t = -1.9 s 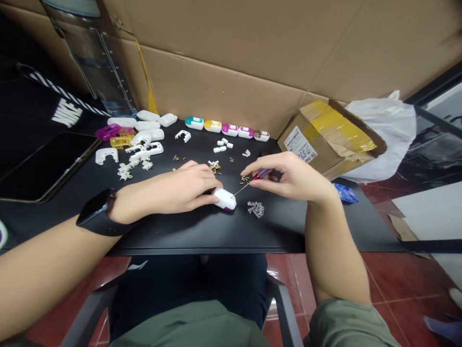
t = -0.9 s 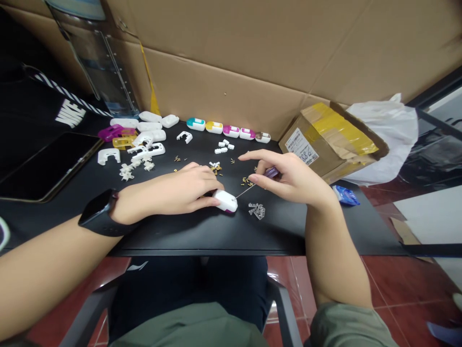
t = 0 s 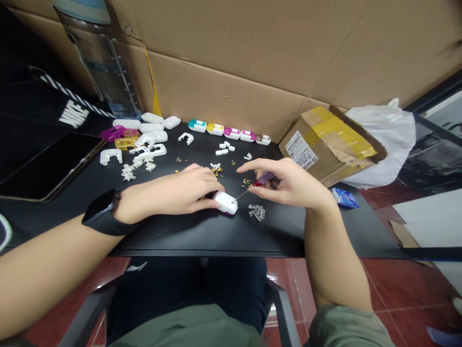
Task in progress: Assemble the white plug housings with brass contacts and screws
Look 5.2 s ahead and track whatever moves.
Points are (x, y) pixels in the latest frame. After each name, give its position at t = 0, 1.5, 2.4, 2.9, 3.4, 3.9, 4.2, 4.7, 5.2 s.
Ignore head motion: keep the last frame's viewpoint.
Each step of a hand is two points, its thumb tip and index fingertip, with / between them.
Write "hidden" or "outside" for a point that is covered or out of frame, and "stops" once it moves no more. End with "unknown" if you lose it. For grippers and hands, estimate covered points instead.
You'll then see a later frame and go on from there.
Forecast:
right hand: (250, 191)/(238, 175) (245, 189)/(238, 171) (252, 191)/(238, 180) (254, 191)/(239, 187) (252, 191)/(243, 186) (246, 194)/(257, 188) (247, 194)/(261, 191) (256, 193)/(255, 189) (252, 191)/(257, 192)

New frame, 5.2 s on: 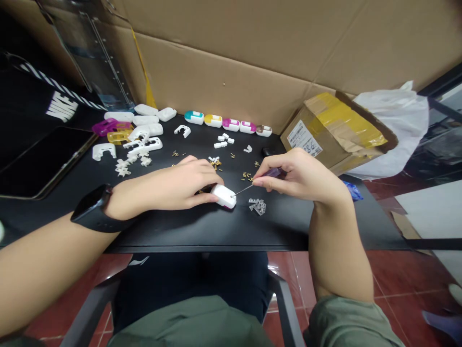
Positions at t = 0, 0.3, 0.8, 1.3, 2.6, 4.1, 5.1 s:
right hand: (252, 185)/(258, 185) (256, 185)/(256, 186) (248, 186)/(242, 172) (250, 189)/(238, 168) (251, 185)/(234, 160) (246, 180)/(239, 175) (246, 187)/(234, 173)

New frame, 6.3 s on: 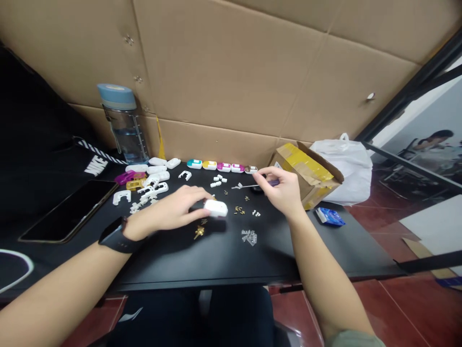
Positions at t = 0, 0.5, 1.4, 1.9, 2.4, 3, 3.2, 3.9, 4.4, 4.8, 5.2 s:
white and magenta plug housing: (216, 208) (195, 170) (205, 184) (202, 188) (200, 191) (201, 190) (201, 189) (201, 187) (204, 188) (202, 187) (205, 191)
purple-handled screwdriver: (260, 185) (254, 187) (239, 184) (232, 190) (231, 193) (232, 192) (233, 191) (235, 189) (237, 192) stops
left hand: (212, 210)/(212, 203) (192, 178)/(190, 164) (205, 188)/(205, 176) (205, 189)/(206, 178) (206, 187)/(208, 183) (207, 188)/(207, 179) (206, 191)/(207, 178) (205, 192)/(207, 177) (207, 193)/(208, 178) (206, 192)/(207, 177) (210, 196)/(211, 183)
right hand: (254, 174)/(255, 179) (249, 176)/(249, 180) (239, 187)/(234, 188) (235, 191)/(229, 193) (235, 194)/(226, 198) (234, 196)/(227, 195) (234, 193)/(230, 197) (236, 192)/(234, 194) (238, 194)/(236, 194) (235, 195)/(237, 192) (235, 193)/(236, 187)

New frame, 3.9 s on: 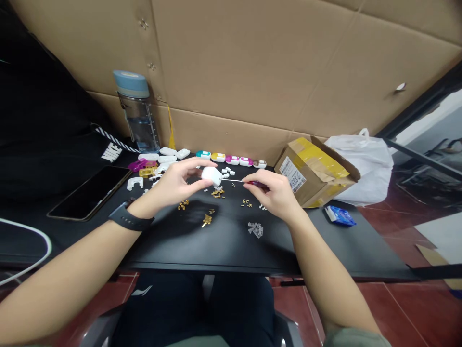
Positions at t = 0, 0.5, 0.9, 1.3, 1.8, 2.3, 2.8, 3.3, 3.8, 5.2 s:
white and magenta plug housing: (212, 176) (213, 178) (212, 177) (215, 182) (184, 146) (197, 144) (207, 150) stops
purple-handled screwdriver: (245, 181) (247, 184) (246, 184) (246, 185) (253, 178) (255, 179) (254, 180) (253, 181) (251, 180) (270, 168)
white housing shell: (183, 153) (183, 153) (183, 153) (183, 153) hidden hidden hidden hidden (184, 153) (235, 209)
left hand: (215, 183)/(216, 168) (216, 183)/(217, 169) (215, 182)/(217, 168) (219, 187)/(220, 175) (190, 146)/(188, 132) (204, 148)/(199, 139) (209, 154)/(212, 149) (198, 153)/(205, 143) (185, 157)/(181, 154) (233, 213)/(228, 208)
right hand: (245, 184)/(243, 186) (247, 187)/(245, 186) (244, 188)/(246, 185) (244, 185)/(245, 180) (253, 177)/(253, 170) (251, 179)/(250, 173) (250, 182)/(247, 180) (249, 183)/(246, 181) (249, 183)/(246, 182) (264, 170)/(262, 169)

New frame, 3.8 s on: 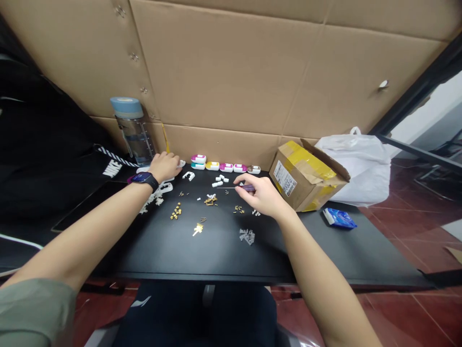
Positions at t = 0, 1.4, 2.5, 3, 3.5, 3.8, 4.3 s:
purple-handled screwdriver: (239, 187) (258, 173) (251, 173) (238, 181) (206, 201) stops
white housing shell: (180, 164) (224, 216) (224, 233) (224, 241) stops
left hand: (181, 168)/(177, 165) (222, 220)/(218, 215) (224, 230)/(228, 225) (211, 228)/(213, 215) (176, 167)/(174, 172) (178, 169)/(177, 175) (179, 169)/(178, 175)
right hand: (237, 190)/(235, 188) (252, 176)/(251, 175) (251, 175)/(250, 173) (238, 181)/(234, 179) (209, 203)/(205, 198) stops

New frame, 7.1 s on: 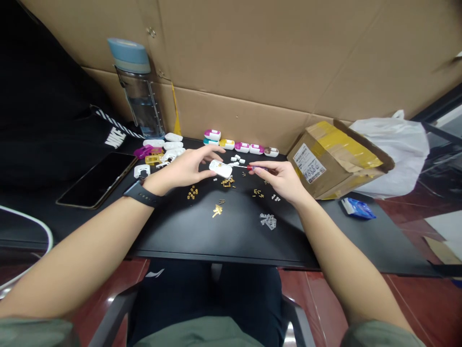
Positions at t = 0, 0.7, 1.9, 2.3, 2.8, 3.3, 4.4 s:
purple-handled screwdriver: (250, 168) (250, 169) (251, 171) (251, 170) (252, 170) (252, 168) (220, 186)
white housing shell: (220, 169) (220, 171) (220, 175) (220, 176) (220, 176) (212, 159) (207, 153)
left hand: (219, 175)/(225, 153) (218, 175)/(226, 158) (217, 179)/(227, 163) (217, 180)/(227, 164) (217, 179)/(226, 163) (212, 165)/(215, 150) (209, 158)/(210, 143)
right hand: (252, 169)/(248, 166) (252, 170)/(247, 167) (252, 171)/(247, 169) (253, 171)/(248, 169) (254, 171)/(249, 169) (253, 170)/(248, 166) (226, 189)/(217, 186)

